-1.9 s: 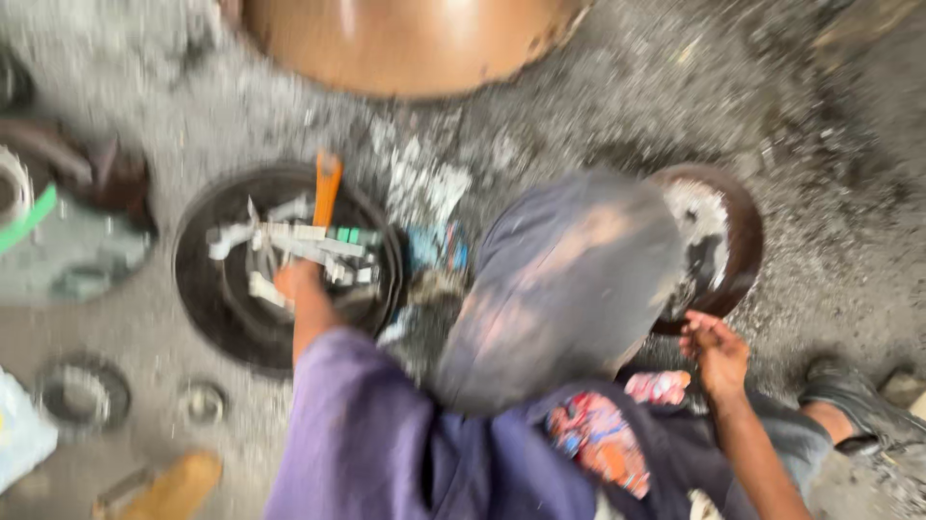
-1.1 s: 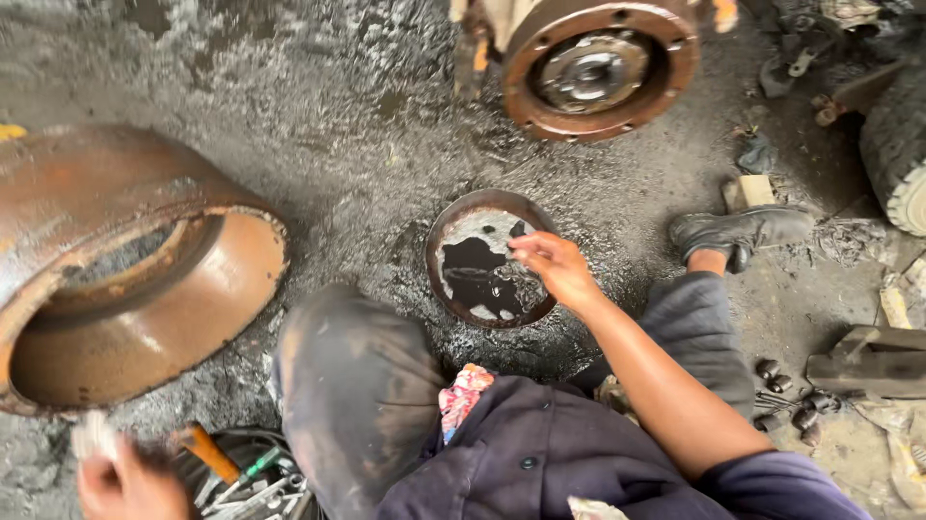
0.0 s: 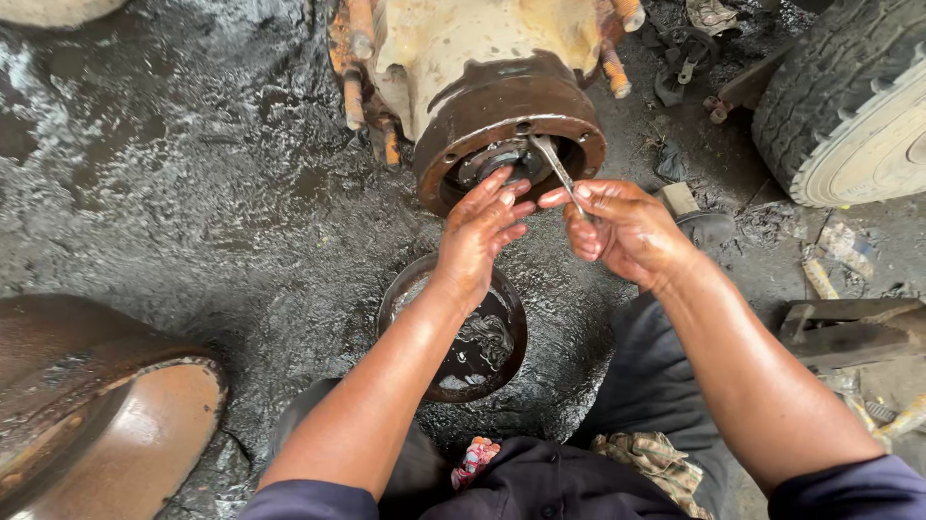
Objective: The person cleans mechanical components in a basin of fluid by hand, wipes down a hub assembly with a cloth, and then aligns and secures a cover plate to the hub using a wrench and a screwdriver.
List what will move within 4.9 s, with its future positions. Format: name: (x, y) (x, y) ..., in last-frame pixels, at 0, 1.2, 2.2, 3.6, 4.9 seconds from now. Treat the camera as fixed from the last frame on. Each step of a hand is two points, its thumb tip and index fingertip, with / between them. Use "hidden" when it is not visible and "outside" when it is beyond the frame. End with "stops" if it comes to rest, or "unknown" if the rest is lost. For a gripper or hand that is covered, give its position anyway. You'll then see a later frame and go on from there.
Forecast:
silver open-ended wrench: (564, 178) (584, 180) (520, 191) (582, 188) (585, 195)
left hand: (506, 196)/(510, 174) (519, 199)/(532, 167) (505, 202)/(531, 198) (560, 217)/(537, 153) (556, 224)/(536, 156)
right hand: (581, 189)/(550, 200) (602, 190)/(573, 195) (524, 198)/(513, 197) (552, 210)/(565, 157) (548, 216)/(567, 160)

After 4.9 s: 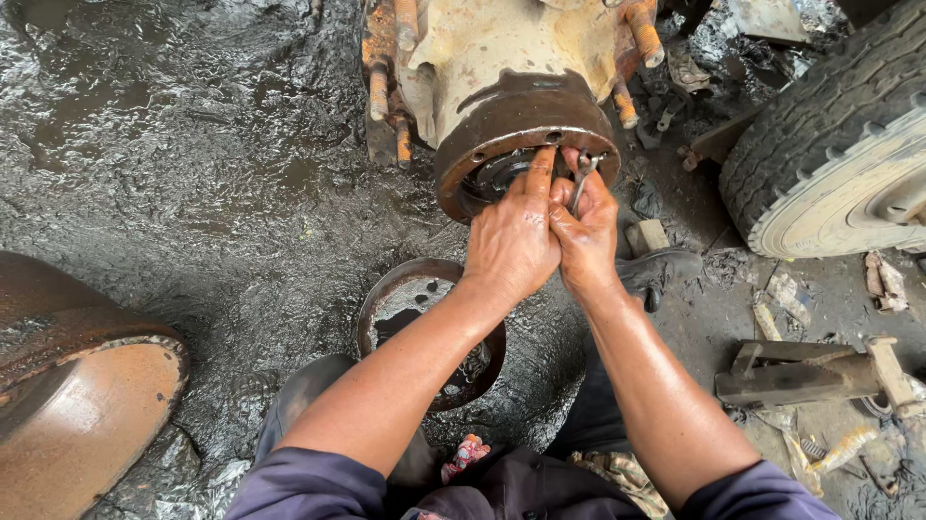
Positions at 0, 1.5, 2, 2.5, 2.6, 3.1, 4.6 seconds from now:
silver open-ended wrench: (579, 185) (575, 180) (575, 181) (578, 182) (577, 182) (574, 175) (594, 169)
left hand: (552, 208)/(538, 141) (543, 208)/(546, 138) (543, 203)/(538, 135) (543, 205)/(544, 137) (543, 200)/(541, 133) (536, 207)/(538, 127) (515, 174)/(524, 165)
right hand: (543, 202)/(564, 151) (533, 203)/(561, 144) (534, 201)/(558, 145) (534, 200)/(561, 144) (534, 204)/(560, 147) (531, 200)/(558, 140) (615, 182)/(604, 199)

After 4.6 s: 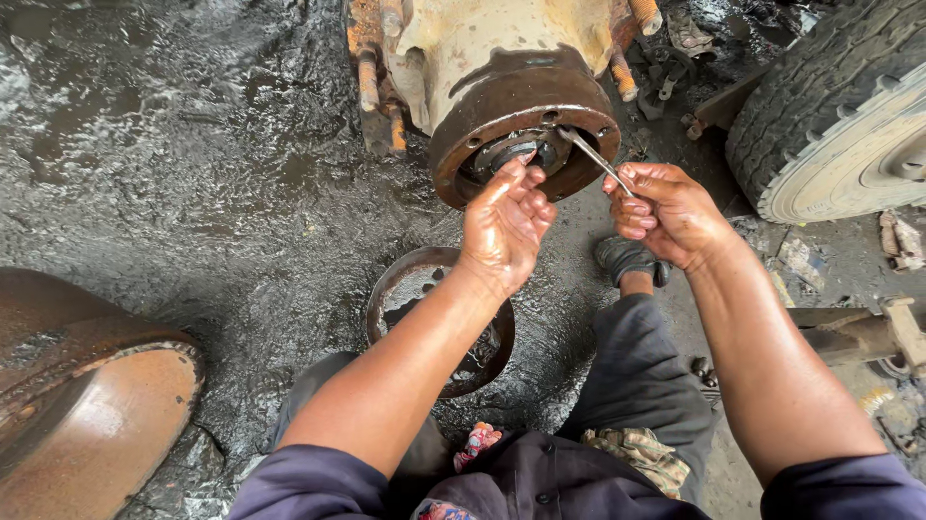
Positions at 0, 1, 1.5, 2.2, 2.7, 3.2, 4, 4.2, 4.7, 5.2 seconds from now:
silver open-ended wrench: (599, 160) (566, 177) (538, 165) (589, 169) (534, 165) (570, 183) (574, 168) (553, 173) (546, 189) (577, 166)
left hand: (516, 170)/(526, 159) (496, 168)/(531, 161) (500, 167)/(517, 175) (490, 165)/(527, 161) (493, 172)/(522, 164) (488, 165)/(526, 161) (490, 166)/(529, 160) (494, 165)/(531, 159) (500, 168)/(535, 165) (489, 164)/(531, 157)
right hand: (621, 174)/(610, 192) (569, 196)/(549, 201) (537, 179)/(511, 182) (609, 190)/(579, 190) (535, 179)/(508, 186) (574, 210)/(555, 231) (587, 185)/(574, 201) (559, 182)/(545, 192) (548, 220)/(535, 224) (589, 180)/(571, 198)

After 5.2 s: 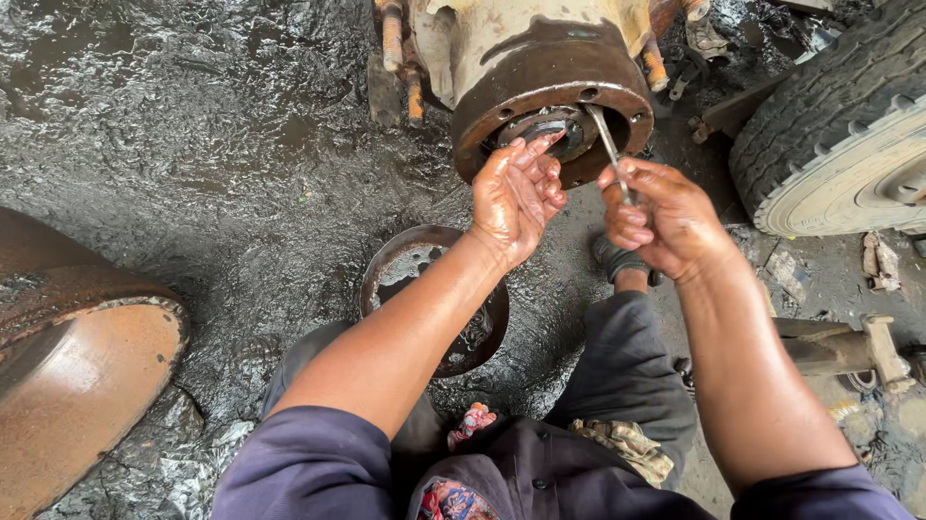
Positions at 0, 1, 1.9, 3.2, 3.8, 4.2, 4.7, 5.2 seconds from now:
silver open-ended wrench: (611, 152) (613, 156) (619, 148) (600, 157) (544, 118) (572, 163) (612, 158) (540, 133)
left hand: (516, 138)/(559, 137) (523, 138)/(564, 136) (518, 136)/(558, 135) (521, 136)/(561, 135) (524, 148)/(550, 141) (520, 140)/(552, 139) (521, 137)/(560, 136) (523, 156)/(531, 134)
right hand: (620, 167)/(599, 185) (623, 174)/(590, 177) (644, 161)/(635, 161) (606, 160)/(587, 161) (552, 115)/(525, 123) (575, 182)/(555, 212) (621, 167)/(617, 212) (554, 113)/(523, 132)

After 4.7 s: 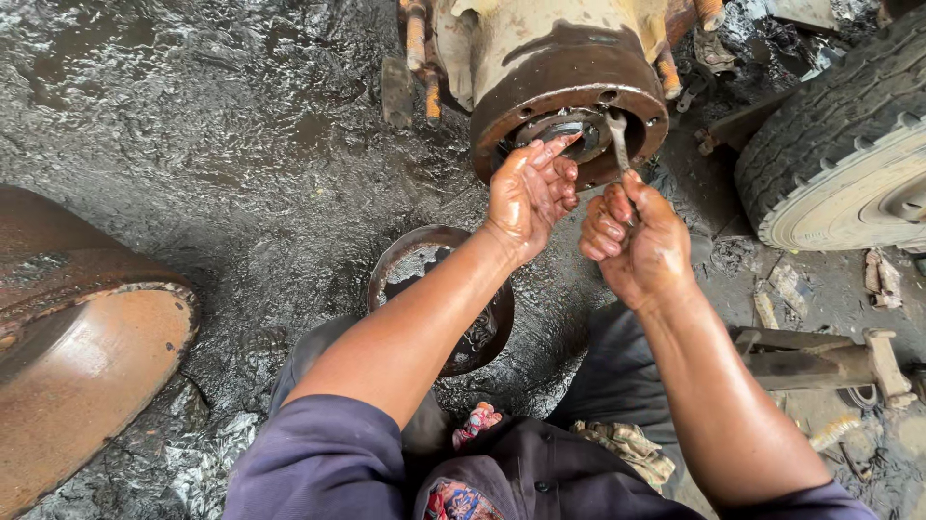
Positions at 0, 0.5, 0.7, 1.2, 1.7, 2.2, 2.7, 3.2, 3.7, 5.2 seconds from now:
silver open-ended wrench: (624, 162) (553, 135) (580, 164) (616, 162) (613, 159) (609, 155) (619, 152) (587, 131) (615, 162) (567, 119)
left hand: (533, 139)/(571, 139) (534, 158)/(543, 136) (538, 144)/(567, 141) (538, 146)/(577, 144) (535, 167)/(537, 155) (531, 143)/(573, 144) (536, 142)/(578, 143) (519, 151)/(529, 147) (546, 151)/(580, 156) (477, 148)/(496, 160)
right hand: (632, 171)/(626, 216) (568, 116)/(537, 133) (587, 155)/(556, 188) (631, 171)/(617, 225) (569, 114)/(547, 145) (621, 162)/(602, 220) (631, 158)/(635, 211) (584, 114)/(549, 145) (636, 163)/(626, 229) (553, 112)/(530, 134)

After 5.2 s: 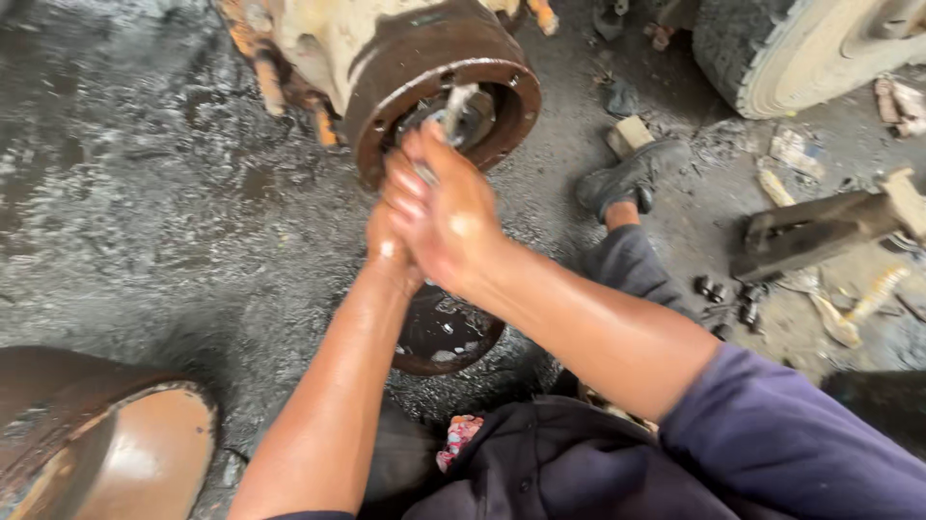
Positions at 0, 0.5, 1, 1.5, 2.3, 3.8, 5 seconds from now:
silver open-ended wrench: (446, 127) (506, 165) (511, 154) (508, 147) (486, 158) (505, 140) (530, 173)
left hand: (401, 175)/(426, 178) (455, 179)/(481, 182) (452, 178)/(474, 156) (458, 176)/(494, 158) (421, 169)/(459, 145) (451, 172)/(496, 141) (437, 190)/(474, 172)
right hand: (430, 126)/(414, 159) (520, 155)/(523, 208) (522, 149)/(527, 182) (505, 156)/(508, 182) (502, 152)/(498, 203) (515, 143)/(513, 183) (528, 151)/(512, 190)

